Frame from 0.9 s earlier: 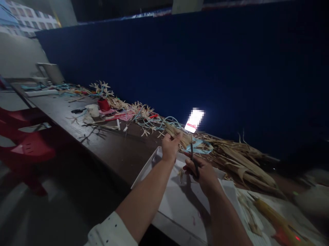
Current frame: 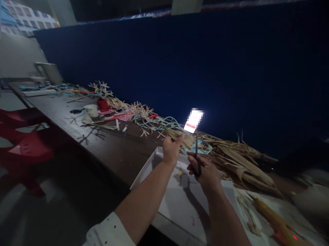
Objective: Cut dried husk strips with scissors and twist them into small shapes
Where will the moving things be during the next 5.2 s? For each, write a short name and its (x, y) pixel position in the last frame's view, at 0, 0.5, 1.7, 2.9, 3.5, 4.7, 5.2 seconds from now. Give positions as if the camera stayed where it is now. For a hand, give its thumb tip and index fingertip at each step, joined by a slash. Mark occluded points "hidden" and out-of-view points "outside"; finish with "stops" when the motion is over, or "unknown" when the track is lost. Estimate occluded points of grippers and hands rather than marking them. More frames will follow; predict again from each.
pale dried husk piece: (179, 137) (176, 134) (176, 133) (176, 135) (177, 135) (178, 134) (186, 138)
left hand: (183, 135)/(180, 134) (180, 132)/(178, 133) (181, 132)/(179, 133) (181, 132)/(182, 133) (181, 133)/(181, 134) (183, 135)/(182, 133) (189, 140)/(189, 138)
right hand: (189, 156)/(188, 153) (190, 158)/(187, 154) (189, 161)/(186, 158) (188, 161)/(186, 159) (187, 161)/(186, 160) (185, 162)/(185, 161) (188, 160)/(187, 157)

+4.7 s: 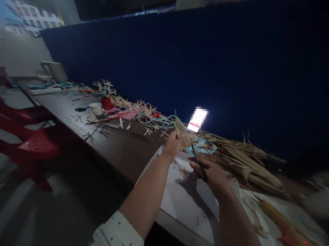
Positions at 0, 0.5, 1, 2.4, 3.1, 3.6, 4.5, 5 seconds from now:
black scissors: (197, 159) (199, 157) (199, 156) (200, 158) (205, 157) (199, 159) stops
pale dried husk piece: (182, 133) (191, 137) (190, 137) (196, 137) (197, 138) (190, 131) stops
left hand: (187, 134)/(187, 132) (193, 139)/(193, 137) (193, 139)/(192, 135) (191, 140)/(191, 135) (193, 146)/(191, 146) (191, 139)/(188, 140) stops
right hand: (190, 162)/(189, 160) (193, 159)/(192, 157) (193, 159)/(192, 158) (195, 160)/(193, 159) (198, 160)/(197, 157) (193, 163)/(191, 159) stops

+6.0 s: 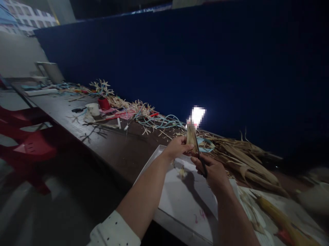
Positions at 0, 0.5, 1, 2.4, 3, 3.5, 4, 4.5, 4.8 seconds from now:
black scissors: (199, 154) (196, 157) (195, 159) (197, 155) (197, 154) (195, 154) (216, 153) (213, 152) (200, 155)
pale dried husk piece: (191, 136) (183, 134) (182, 134) (189, 138) (189, 138) (188, 138) (191, 140) (196, 140) (182, 132)
left hand: (196, 146)/(193, 144) (188, 135)/(185, 136) (186, 134)/(184, 134) (194, 139)/(191, 138) (194, 138)/(190, 139) (193, 138)/(189, 138) (195, 141)/(194, 142) (201, 152)/(199, 148) (191, 137)/(188, 136)
right hand: (192, 159)/(192, 155) (190, 160)/(189, 156) (189, 161)/(187, 159) (190, 159)/(189, 157) (190, 159)/(189, 158) (188, 159)/(188, 156) (204, 152)/(206, 146) (200, 154)/(204, 148) (194, 155)/(192, 152)

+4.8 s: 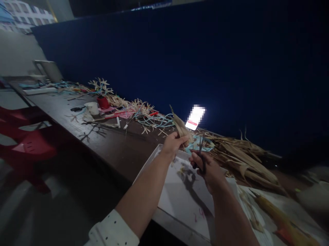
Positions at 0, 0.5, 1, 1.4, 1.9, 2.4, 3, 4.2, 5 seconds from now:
black scissors: (200, 154) (194, 154) (195, 154) (196, 154) (198, 126) (190, 120) (201, 112) (195, 148) (192, 152)
pale dried husk piece: (182, 131) (180, 129) (183, 131) (182, 129) (173, 130) (177, 130) (178, 131) (177, 127) (181, 128)
left hand: (191, 136)/(188, 135) (190, 135)/(186, 133) (191, 136)/(187, 134) (191, 136)/(188, 135) (182, 133)/(179, 133) (184, 135)/(183, 134) (185, 135)/(183, 134) (184, 135)/(183, 134) (187, 135)/(184, 135)
right hand: (193, 154)/(192, 151) (188, 157)/(186, 153) (190, 156)/(187, 153) (189, 156)/(188, 154) (193, 132)/(196, 124) (194, 125)/(190, 116) (200, 117)/(201, 111) (188, 149)/(186, 149) (188, 153)/(184, 154)

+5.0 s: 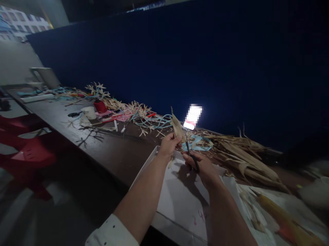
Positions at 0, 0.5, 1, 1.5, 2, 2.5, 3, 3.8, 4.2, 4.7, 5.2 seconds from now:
black scissors: (190, 153) (189, 153) (191, 151) (193, 151) (194, 152) (196, 152) (196, 152) (199, 153) (199, 152) (189, 155) (189, 155)
pale dried husk piece: (178, 128) (178, 129) (178, 126) (185, 131) (189, 133) (190, 133) (189, 133) (191, 134) (188, 136) (181, 128) (183, 129)
left hand: (184, 136)/(181, 136) (184, 136)/(181, 136) (183, 135)/(181, 134) (184, 138)/(184, 141) (185, 141)/(187, 142) (185, 140)/(186, 142) (184, 138)/(183, 140) (185, 140)/(185, 140) (185, 143)/(186, 144) (184, 137)/(181, 137) (184, 138)/(182, 138)
right hand: (185, 154)/(182, 155) (184, 153)/(183, 158) (186, 153)/(184, 156) (188, 154)/(186, 155) (189, 155)/(187, 154) (190, 154)/(187, 154) (189, 155)/(188, 155) (192, 155)/(190, 155) (192, 155)/(191, 154) (183, 158)/(182, 156) (184, 157)/(183, 154)

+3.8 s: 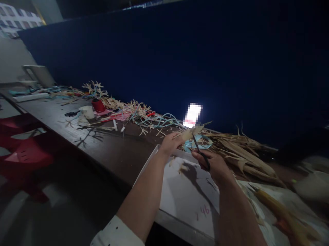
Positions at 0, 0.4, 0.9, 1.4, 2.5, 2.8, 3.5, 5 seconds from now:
black scissors: (199, 151) (199, 150) (190, 153) stops
pale dried husk piece: (191, 133) (189, 134) (182, 126) (183, 127) (183, 127) (183, 126) (181, 127) (185, 134)
right hand: (193, 153)/(191, 153) (193, 153)/(192, 152) (185, 156)/(183, 154) (185, 155)/(184, 153) (186, 156)/(184, 154) (185, 157)/(185, 154) (184, 155)/(184, 154) (184, 153)/(184, 152)

